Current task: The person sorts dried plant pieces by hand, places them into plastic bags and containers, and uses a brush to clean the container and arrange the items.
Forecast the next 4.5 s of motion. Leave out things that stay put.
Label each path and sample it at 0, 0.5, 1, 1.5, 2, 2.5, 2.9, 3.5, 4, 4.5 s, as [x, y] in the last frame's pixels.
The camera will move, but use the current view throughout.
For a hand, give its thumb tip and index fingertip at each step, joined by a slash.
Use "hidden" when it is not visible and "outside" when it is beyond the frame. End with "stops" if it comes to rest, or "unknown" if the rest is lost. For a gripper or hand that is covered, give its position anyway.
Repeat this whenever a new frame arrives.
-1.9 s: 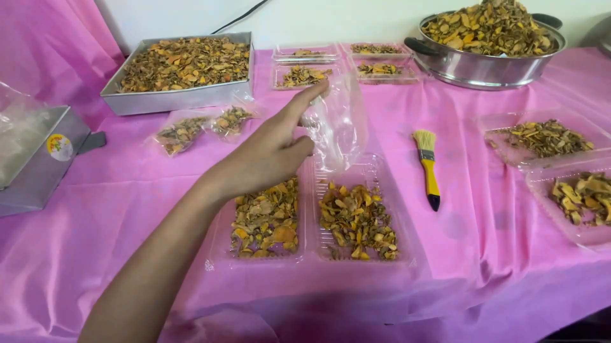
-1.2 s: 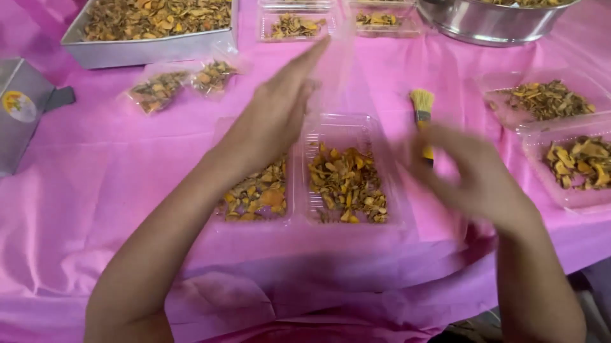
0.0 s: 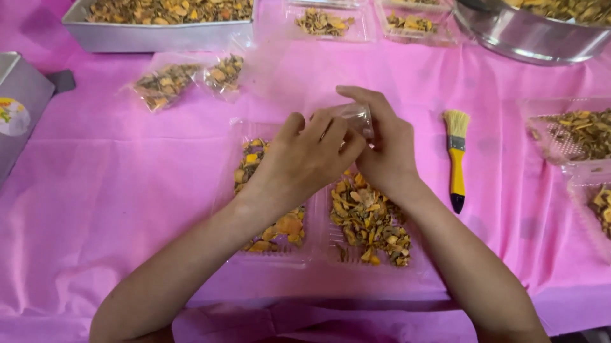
clear plastic zip bag: [305, 86] [324, 86] [330, 100] [329, 101] [332, 107] [331, 106] [334, 79] [326, 84] [322, 89] [324, 95]
left hand: [330, 131]/[336, 136] [308, 122]/[321, 124] [279, 100]/[272, 55] [276, 95]/[276, 89] [266, 95]/[278, 97] [257, 93]/[273, 101] [278, 105]/[280, 111] [274, 104]/[273, 107] [276, 105]/[274, 99] [273, 103]/[275, 111]
right hand: [349, 126]/[343, 87] [362, 122]/[349, 101] [355, 114]/[350, 104] [351, 120]/[344, 111] [354, 117]/[352, 108] [356, 112]/[371, 113] [367, 106]/[368, 89] [387, 95]/[384, 92] [383, 97]/[374, 99] [384, 97]/[363, 103]

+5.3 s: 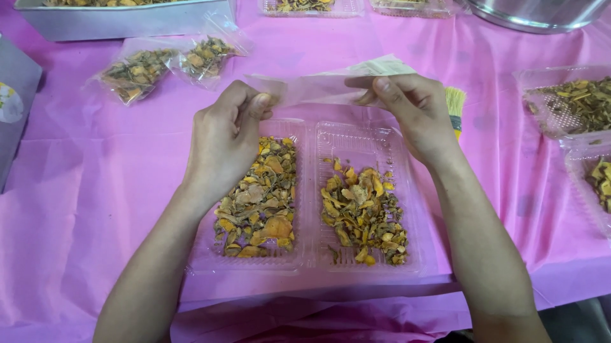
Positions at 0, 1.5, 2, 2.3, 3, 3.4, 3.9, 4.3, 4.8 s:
clear plastic zip bag: [325, 88] [323, 103] [314, 106] [302, 104] [322, 103] [329, 111] [328, 111] [329, 106] [329, 121]
left hand: [261, 100]/[264, 111] [265, 94]/[275, 105] [237, 92]/[256, 100] [229, 83]/[245, 94] [271, 120]/[242, 78] [296, 157]/[301, 110] [298, 149]/[298, 104] [289, 134]/[301, 106] [303, 168]/[305, 118]
right hand: [376, 84]/[362, 97] [356, 119]/[343, 111] [337, 129]/[325, 119] [338, 122]/[328, 124] [362, 106]/[351, 99] [366, 107]/[357, 105] [368, 106]/[357, 95] [367, 106]/[358, 86] [359, 115]/[354, 122]

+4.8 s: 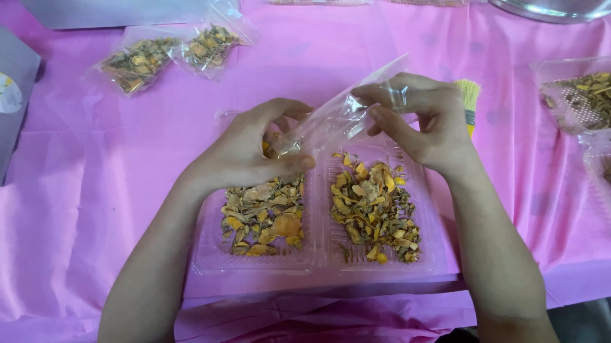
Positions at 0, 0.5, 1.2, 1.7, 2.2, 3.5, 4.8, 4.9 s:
clear plastic zip bag: [339, 114] [338, 111] [332, 111] [329, 118] [321, 132] [302, 136] [310, 143] [310, 142]
bunch of dried yellow plant pieces: [373, 211] [373, 211] [373, 211] [373, 211] [373, 211] [358, 201] [364, 124] [359, 125]
left hand: [310, 163]/[313, 111] [310, 162]/[306, 100] [304, 166]/[298, 82] [302, 160]/[301, 95] [331, 165]/[316, 80] [327, 184]/[305, 78] [315, 173]/[318, 103] [317, 178]/[314, 100]
right hand: [371, 107]/[366, 115] [362, 125]/[363, 112] [348, 147]/[354, 82] [342, 154]/[352, 115] [320, 181]/[337, 146] [358, 209]/[331, 184] [368, 128]/[362, 100] [362, 129]/[359, 102]

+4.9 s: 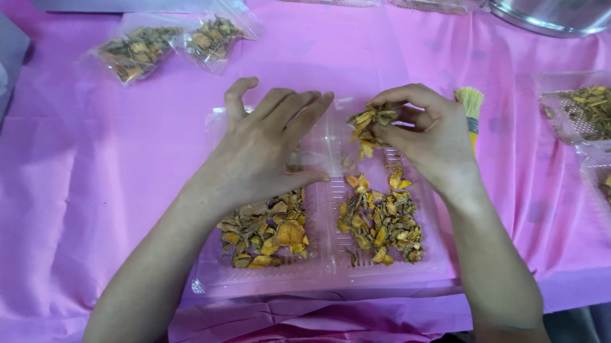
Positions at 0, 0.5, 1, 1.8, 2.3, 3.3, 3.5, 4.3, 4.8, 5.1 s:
bunch of dried yellow plant pieces: [370, 126] [350, 139] [347, 140] [380, 188] [371, 176] [341, 149] [389, 229] [378, 223] [383, 171] [370, 142]
left hand: [324, 178]/[327, 98] [325, 177]/[326, 103] [327, 178]/[327, 101] [327, 178]/[326, 98] [326, 182]/[326, 102] [327, 181]/[331, 106] [327, 184]/[329, 104] [326, 188]/[329, 107] [326, 189]/[328, 107] [329, 191]/[333, 113]
right hand: [371, 130]/[371, 103] [345, 147]/[347, 119] [343, 147]/[351, 125] [380, 222]/[360, 155] [367, 191]/[360, 175] [349, 146]/[343, 127] [365, 135]/[351, 127] [379, 255]/[350, 197] [376, 183]/[360, 171] [361, 157]/[357, 130]

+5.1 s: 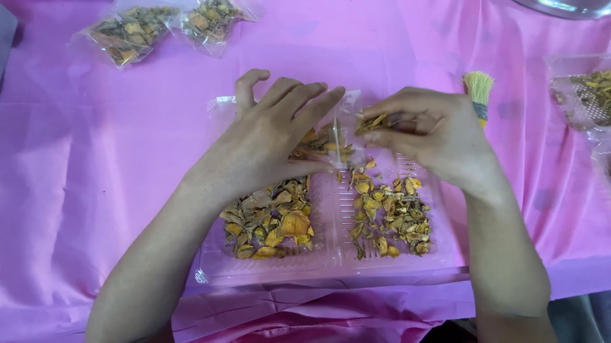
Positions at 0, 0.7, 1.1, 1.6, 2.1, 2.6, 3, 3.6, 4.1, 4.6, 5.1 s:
clear plastic zip bag: [320, 135] [318, 138] [322, 132] [319, 135] [319, 135] [320, 136] [319, 138] [318, 136] [312, 93] [291, 76] [309, 101]
bunch of dried yellow plant pieces: [376, 124] [342, 137] [390, 217] [377, 199] [388, 192] [351, 131] [334, 147] [393, 225] [393, 225] [393, 225] [404, 225]
left hand: [332, 175]/[338, 94] [336, 178]/[335, 96] [335, 179]/[334, 91] [334, 182]/[334, 93] [333, 181]/[335, 92] [331, 182]/[332, 94] [334, 182]/[331, 96] [333, 182]/[331, 95] [345, 142]/[301, 40] [337, 101]/[254, 19] [347, 137]/[315, 43]
right hand: [366, 140]/[362, 112] [348, 137]/[350, 120] [383, 115]/[378, 111] [370, 223]/[358, 172] [382, 202]/[372, 198] [358, 140]/[356, 109] [361, 133]/[352, 116] [394, 124]/[368, 101] [448, 76]/[410, 69] [421, 142]/[400, 139] [437, 262]/[393, 201]

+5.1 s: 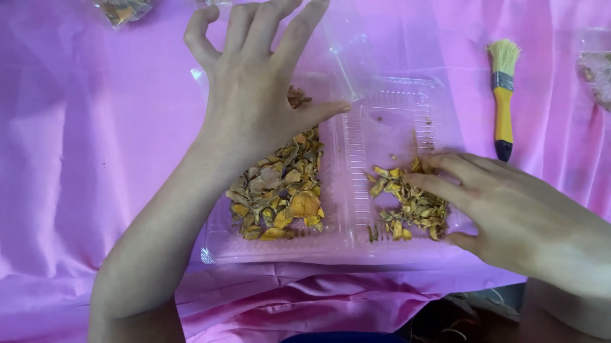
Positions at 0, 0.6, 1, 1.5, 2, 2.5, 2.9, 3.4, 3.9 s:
clear plastic zip bag: [315, 67] [314, 67] [319, 87] [324, 99] [327, 105] [330, 91] [334, 96] [333, 102] [334, 102]
bunch of dried yellow plant pieces: [412, 202] [390, 177] [390, 192] [398, 177] [389, 76] [362, 91] [401, 191] [399, 196] [391, 171]
left hand: [356, 108]/outside [351, 111]/[325, 9] [344, 130]/[335, 28] [354, 142]/[355, 49] [352, 149]/[356, 57] [351, 140]/[343, 42] [348, 147]/[346, 47] [349, 150]/[350, 53] [351, 152]/[352, 56]
right hand: [445, 239]/[402, 177] [413, 199]/[387, 162] [384, 230]/[358, 158] [401, 190]/[387, 161] [386, 96]/[385, 61] [399, 69]/[372, 43] [425, 178]/[402, 128] [414, 234]/[377, 168] [379, 195]/[368, 145]

